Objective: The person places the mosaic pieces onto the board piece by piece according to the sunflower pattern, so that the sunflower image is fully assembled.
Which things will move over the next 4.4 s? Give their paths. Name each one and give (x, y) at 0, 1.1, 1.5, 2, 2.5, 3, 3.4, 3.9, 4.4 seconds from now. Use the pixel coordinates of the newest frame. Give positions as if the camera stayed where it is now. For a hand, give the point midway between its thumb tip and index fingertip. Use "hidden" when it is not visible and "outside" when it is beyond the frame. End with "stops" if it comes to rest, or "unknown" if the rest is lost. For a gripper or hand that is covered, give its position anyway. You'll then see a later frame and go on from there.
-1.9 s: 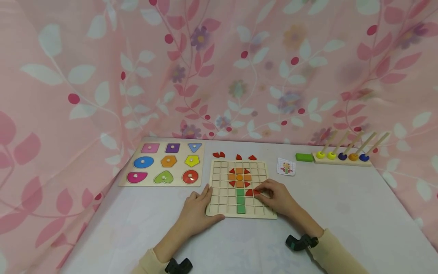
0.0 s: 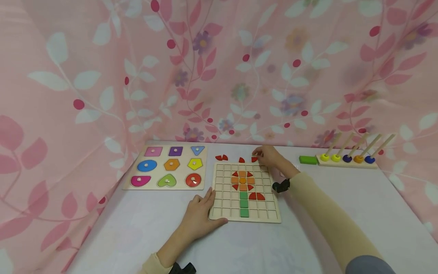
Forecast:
red quarter-circle mosaic piece: (255, 159) (256, 156) (256, 167) (257, 191) (256, 199) (253, 202) stops
right hand: (254, 157) (253, 158) (253, 170) (254, 193) (252, 202) (251, 206) (251, 206) (251, 200) (250, 204)

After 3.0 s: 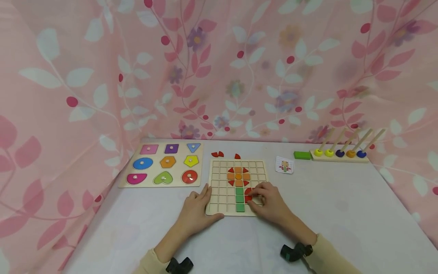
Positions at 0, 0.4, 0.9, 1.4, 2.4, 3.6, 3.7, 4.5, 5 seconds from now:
left hand: (216, 202) (216, 201) (216, 201) (216, 202) (216, 201) (216, 201) (216, 201) (210, 163) (216, 151)
right hand: (247, 202) (247, 202) (246, 195) (246, 200) (265, 201) (248, 210) (248, 209) (265, 203) (264, 203)

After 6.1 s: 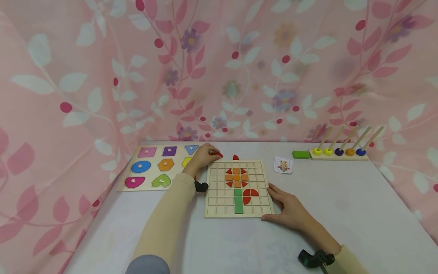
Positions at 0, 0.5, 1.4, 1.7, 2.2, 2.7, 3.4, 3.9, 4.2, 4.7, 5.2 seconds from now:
red quarter-circle mosaic piece: (220, 155) (221, 153) (228, 193) stops
left hand: (219, 155) (221, 155) (229, 194) (230, 194) (229, 193) (228, 193) (226, 192) (213, 156) (210, 152) (212, 154) (218, 153)

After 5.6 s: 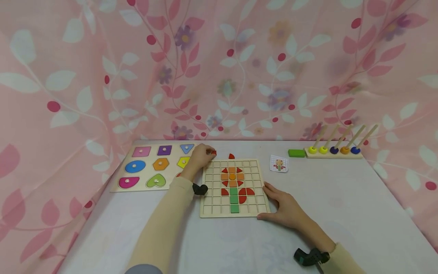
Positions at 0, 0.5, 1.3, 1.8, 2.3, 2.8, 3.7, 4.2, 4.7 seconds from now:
red quarter-circle mosaic piece: (214, 152) (212, 152) (211, 171) (220, 190) (219, 190) stops
left hand: (214, 153) (213, 153) (211, 174) (217, 193) (221, 192) (219, 194) (220, 193) (223, 194) (220, 187)

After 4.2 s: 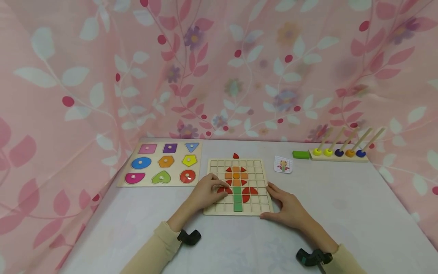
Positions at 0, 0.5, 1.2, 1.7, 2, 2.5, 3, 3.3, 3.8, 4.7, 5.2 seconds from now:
red quarter-circle mosaic piece: (235, 156) (235, 156) (235, 156) (236, 157) (236, 157) (239, 156) (238, 154) (239, 154) (242, 154) (240, 153) (231, 179)
left hand: (227, 192) (224, 186) (232, 154) (233, 155) (231, 157) (238, 154) (237, 154) (235, 152) (241, 155) (240, 156) (232, 182)

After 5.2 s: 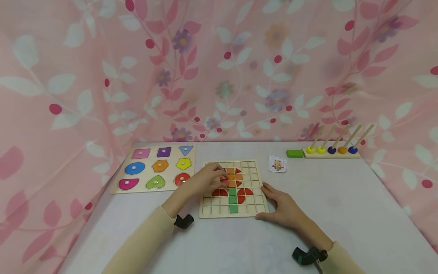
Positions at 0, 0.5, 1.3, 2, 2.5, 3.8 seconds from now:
red quarter-circle mosaic piece: (225, 181) (222, 201) stops
left hand: (226, 184) (223, 202) (224, 202) (209, 184) (207, 206) (208, 206)

